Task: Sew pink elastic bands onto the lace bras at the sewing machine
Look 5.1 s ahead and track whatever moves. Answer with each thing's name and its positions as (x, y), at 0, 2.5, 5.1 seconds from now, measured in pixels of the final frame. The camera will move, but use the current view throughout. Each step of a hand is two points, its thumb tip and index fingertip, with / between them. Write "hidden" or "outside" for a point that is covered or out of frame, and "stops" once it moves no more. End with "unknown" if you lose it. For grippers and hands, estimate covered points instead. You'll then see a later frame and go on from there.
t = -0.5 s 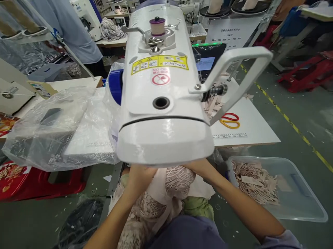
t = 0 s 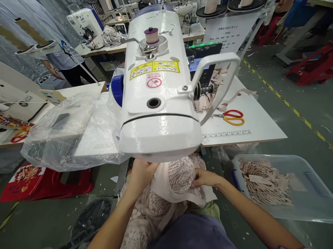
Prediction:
pale pink lace bra: (178, 180) (191, 232) (188, 167)
left hand: (158, 158)/(152, 168) (197, 213)/(190, 217) (145, 155)/(145, 157)
right hand: (191, 188)/(184, 186) (210, 234)/(188, 203) (208, 151)/(205, 150)

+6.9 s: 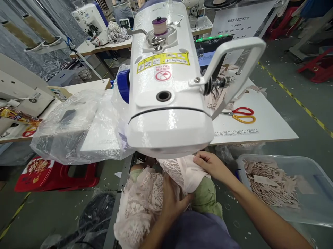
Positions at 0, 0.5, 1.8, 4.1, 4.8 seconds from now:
pale pink lace bra: (185, 170) (192, 174) (193, 174) hidden hidden
pale pink lace bra: hidden hidden (186, 219) (191, 176) (190, 189)
left hand: (187, 191)/(171, 170) (168, 167)/(169, 156) (165, 192)/(166, 195) (156, 154)/(155, 159) (187, 182)/(181, 191)
right hand: (191, 157)/(201, 165) (205, 159)/(208, 167) (187, 241)/(195, 235) (200, 180)/(194, 175) (193, 184)/(193, 185)

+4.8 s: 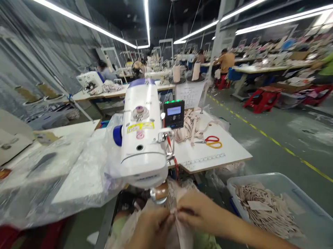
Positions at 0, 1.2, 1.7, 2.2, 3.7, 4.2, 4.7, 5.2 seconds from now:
pale pink lace bra: (176, 221) (161, 197) (160, 204) (165, 197) (161, 205) (165, 204) (170, 203) (180, 202)
left hand: (173, 214)/(168, 227) (146, 183)/(143, 183) unknown
right hand: (178, 214)/(179, 217) (163, 185)/(169, 184) (177, 183)/(167, 182) (186, 182)/(183, 183) unknown

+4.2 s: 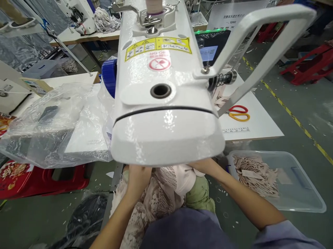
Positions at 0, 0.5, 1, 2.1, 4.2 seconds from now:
pale pink lace bra: (178, 178) (181, 174) (191, 172) (185, 172) hidden
pale pink lace bra: hidden hidden hidden (173, 243) (199, 186)
left hand: (152, 156)/(151, 151) (184, 190)/(171, 170) (167, 171)/(169, 159) (155, 205)/(154, 209) (181, 182)/(170, 196)
right hand: (174, 157)/(187, 164) (185, 160)/(197, 165) (203, 156)/(205, 163) unknown

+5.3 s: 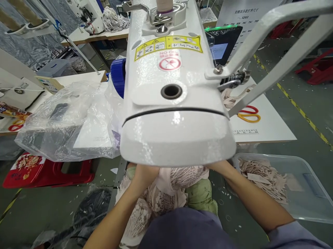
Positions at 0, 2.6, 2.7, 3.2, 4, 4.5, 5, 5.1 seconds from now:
pale pink lace bra: (181, 178) (180, 175) (179, 175) (175, 171) (187, 203) (173, 176) (176, 176) (177, 174)
left hand: (166, 157)/(165, 154) (157, 150)/(151, 150) (157, 150)/(151, 150) (158, 145)/(150, 153) (187, 188)/(182, 187) (162, 153)/(164, 155) unknown
right hand: (180, 152)/(188, 158) (180, 155)/(184, 153) (180, 155)/(184, 153) (189, 160)/(181, 158) (184, 186)/(193, 198) (175, 155)/(193, 162) (178, 156)/(190, 162) (182, 156)/(194, 164)

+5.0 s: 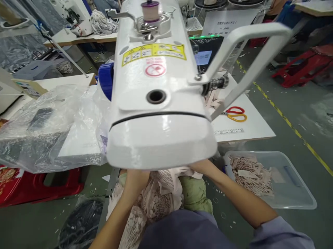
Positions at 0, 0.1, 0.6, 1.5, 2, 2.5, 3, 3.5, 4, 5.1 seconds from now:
pale pink lace bra: (171, 178) (172, 176) (178, 169) (185, 165) (185, 170) (185, 170) hidden hidden hidden hidden
pale pink lace bra: hidden hidden (127, 223) (128, 224) (153, 225) (199, 218) (174, 183) (174, 183) (173, 179) (180, 197)
right hand: (172, 158)/(184, 164) (176, 158)/(188, 165) (189, 161)/(196, 169) (182, 175)/(178, 157) outside/(155, 240) (206, 227)/(201, 204) (174, 161)/(185, 169) (174, 156)/(177, 157) (186, 181)/(186, 185) (184, 184)/(183, 189)

